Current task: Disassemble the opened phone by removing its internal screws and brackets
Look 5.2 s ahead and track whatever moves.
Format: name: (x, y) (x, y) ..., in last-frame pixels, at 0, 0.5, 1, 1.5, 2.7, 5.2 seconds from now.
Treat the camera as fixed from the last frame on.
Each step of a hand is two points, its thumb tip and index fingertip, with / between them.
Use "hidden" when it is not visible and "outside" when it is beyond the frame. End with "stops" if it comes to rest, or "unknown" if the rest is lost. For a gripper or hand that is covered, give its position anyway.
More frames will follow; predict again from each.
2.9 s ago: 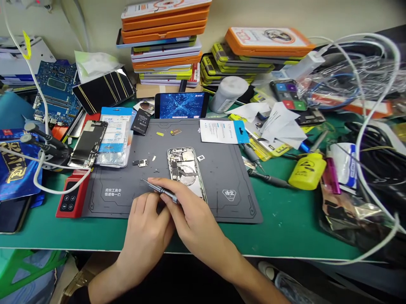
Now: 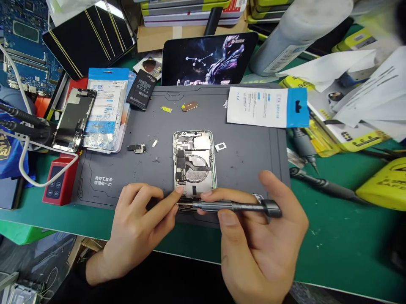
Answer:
gray metal precision screwdriver: (232, 206) (230, 206) (228, 207) (230, 208) (230, 205) (247, 223)
black tweezers: (154, 203) (155, 204) (155, 203) (155, 205) (155, 203) (161, 197)
right hand: (226, 208)/(263, 176) (226, 208)/(261, 175) (225, 209)/(259, 176) (227, 210)/(263, 176) (226, 210)/(261, 176) (206, 205)/(300, 224)

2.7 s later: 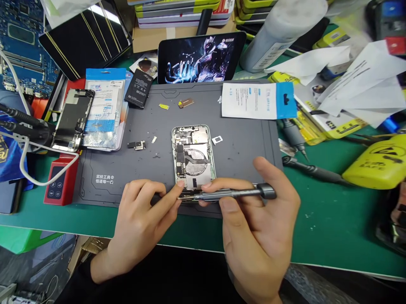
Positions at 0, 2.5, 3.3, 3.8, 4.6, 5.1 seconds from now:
gray metal precision screwdriver: (230, 193) (247, 207) (226, 198) (252, 200) (233, 212) (231, 209)
black tweezers: (157, 198) (163, 192) (165, 194) (166, 195) (163, 194) (162, 194)
right hand: (226, 198)/(257, 163) (207, 196)/(294, 197) (205, 191)/(251, 182) (225, 197)/(306, 184) (212, 210)/(280, 195) (212, 209)/(270, 192)

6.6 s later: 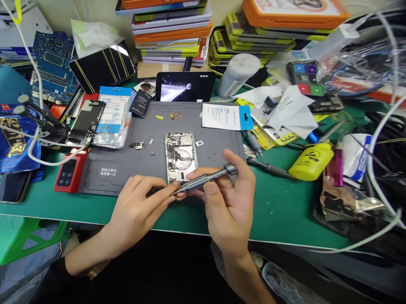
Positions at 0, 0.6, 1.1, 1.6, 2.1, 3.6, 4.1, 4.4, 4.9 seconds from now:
gray metal precision screwdriver: (205, 180) (210, 183) (204, 180) (204, 183) (204, 183) (198, 176) (198, 177) (199, 176) (201, 172)
black tweezers: (154, 191) hidden hidden hidden hidden (149, 183) (148, 184) stops
left hand: (167, 195)/(178, 182) (174, 190)/(183, 190) (169, 187)/(175, 195) (169, 189)/(176, 195) (169, 190)/(179, 193) (172, 185)/(174, 200) (171, 186)/(174, 201) (172, 185)/(175, 197) (171, 185)/(178, 195)
right hand: (210, 182)/(226, 154) (208, 183)/(228, 169) (201, 181)/(221, 166) (202, 185)/(220, 173) (198, 184)/(219, 174) unknown

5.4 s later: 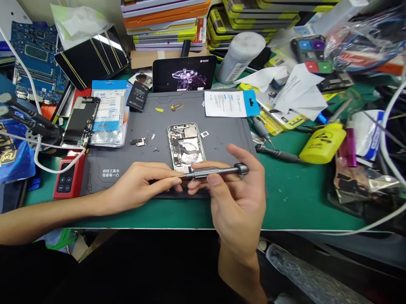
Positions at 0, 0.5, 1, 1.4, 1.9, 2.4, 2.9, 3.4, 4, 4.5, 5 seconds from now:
gray metal precision screwdriver: (214, 172) (210, 175) (213, 174) (210, 172) (210, 172) (213, 174) (221, 172) (218, 173) (214, 176) (238, 171) (245, 194)
black tweezers: (155, 182) (154, 182) (154, 181) (154, 181) (154, 181) (154, 179) (158, 179) (155, 181) (156, 183) (147, 176) (152, 179)
left hand: (181, 181)/(184, 192) (181, 184)/(190, 184) (182, 186)/(193, 178) (181, 186)/(192, 178) (179, 183)/(195, 177) (179, 182)/(191, 173) (181, 183)/(192, 170) (180, 182)/(194, 174) (185, 191)/(192, 178) (169, 165)/(149, 188) (172, 170)/(158, 194)
right hand: (210, 173)/(227, 150) (208, 178)/(226, 155) (214, 177)/(232, 150) (214, 174)/(228, 149) (214, 173)/(227, 147) (210, 178)/(229, 158) (223, 172)/(241, 149) (219, 173)/(236, 148) (217, 176)/(234, 151) (221, 173)/(263, 153) (233, 195)/(267, 172)

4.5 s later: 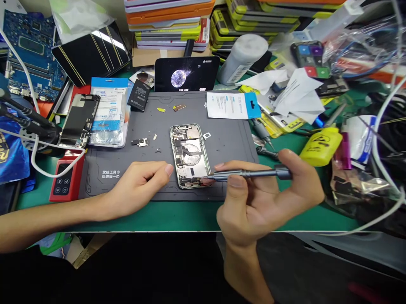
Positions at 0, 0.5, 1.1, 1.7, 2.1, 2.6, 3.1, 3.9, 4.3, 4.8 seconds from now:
gray metal precision screwdriver: (246, 174) (251, 196) (247, 189) (232, 175) (235, 175) (231, 175) (228, 174) (230, 175) (232, 176) (232, 178)
black tweezers: (150, 177) (155, 181) (160, 187) stops
left hand: (173, 167)/(152, 190) (176, 172)/(162, 196) (187, 191)/(182, 195) (185, 188)/(197, 185) (181, 188)/(201, 179) (183, 186)/(198, 174) (182, 187)/(199, 176) (184, 188)/(201, 181) (182, 187)/(197, 182) (188, 196)/(199, 181)
right hand: (228, 175)/(275, 156) (238, 197)/(276, 174) (243, 188)/(279, 165) (224, 175)/(265, 149) (227, 175)/(268, 150) (225, 175)/(258, 157) (228, 175)/(255, 153) (232, 176)/(257, 152) (229, 178)/(259, 155) (224, 180)/(259, 158)

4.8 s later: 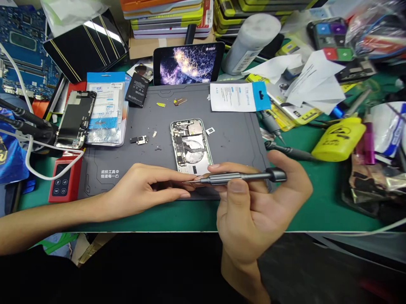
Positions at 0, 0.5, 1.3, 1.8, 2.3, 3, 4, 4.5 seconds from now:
gray metal precision screwdriver: (237, 177) (267, 182) (219, 172) (203, 173) (207, 173) (210, 174) (213, 174) (209, 173)
black tweezers: (159, 185) (146, 175) (158, 180) (158, 181) (158, 182) hidden hidden hidden
left hand: (189, 196)/(200, 180) (172, 162)/(157, 183) (179, 171)/(172, 190) (180, 173)/(171, 191) (180, 174)/(171, 193) (189, 214)/(171, 215) (122, 162)/(130, 174) (170, 185)/(166, 190)
right hand: (228, 179)/(268, 156) (232, 178)/(329, 157) (202, 175)/(240, 149) (209, 187)/(227, 160) (215, 178)/(227, 157) (216, 177)/(229, 159) (218, 175)/(232, 157) (214, 177)/(228, 157)

